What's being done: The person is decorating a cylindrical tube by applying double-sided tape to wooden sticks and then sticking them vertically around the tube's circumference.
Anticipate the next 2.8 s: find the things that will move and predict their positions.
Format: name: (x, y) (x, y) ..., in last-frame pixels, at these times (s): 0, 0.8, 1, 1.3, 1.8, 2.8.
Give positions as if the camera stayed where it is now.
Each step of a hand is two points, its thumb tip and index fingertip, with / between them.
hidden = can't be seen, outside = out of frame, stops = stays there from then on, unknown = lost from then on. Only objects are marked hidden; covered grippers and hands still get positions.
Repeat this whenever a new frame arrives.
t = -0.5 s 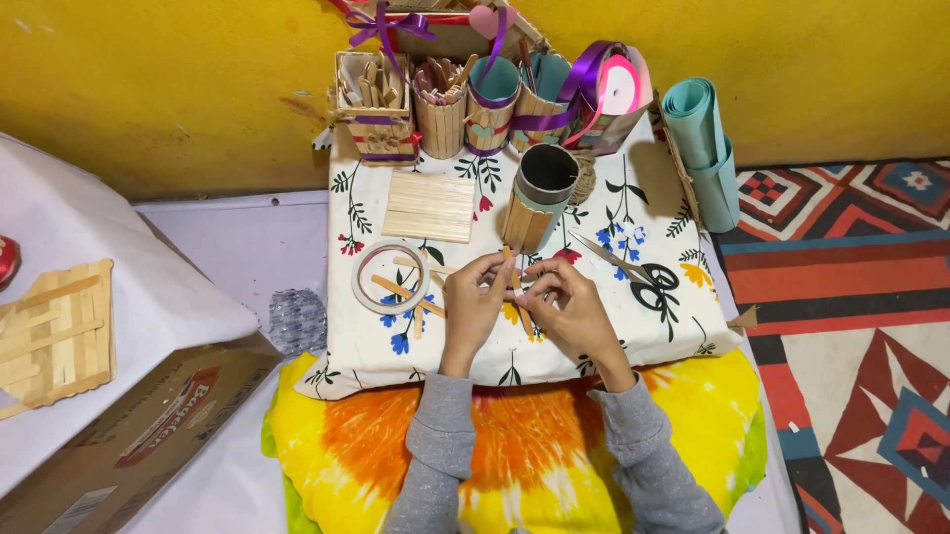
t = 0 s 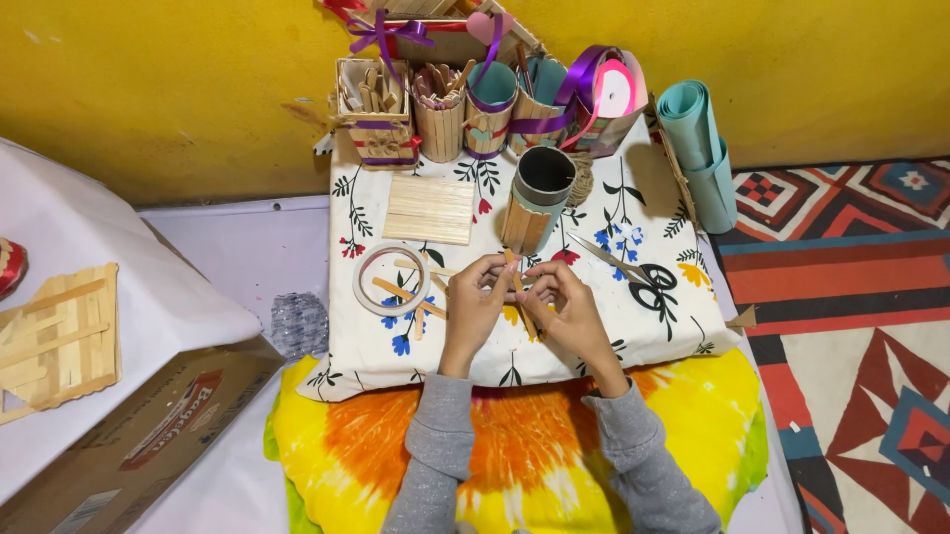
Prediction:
wooden craft stick: (521, 297) (522, 289) (546, 282) (556, 290) (526, 307) (525, 298)
left hand: (516, 265)/(521, 258) (512, 264)/(518, 258) (524, 278)/(523, 272) (540, 283)/(537, 270) (522, 268)/(519, 264) (517, 264)/(517, 266)
right hand: (521, 298)/(525, 273) (525, 299)/(534, 268) (557, 288)/(582, 262) (556, 290)/(589, 259) (527, 300)/(550, 278) (522, 290)/(526, 285)

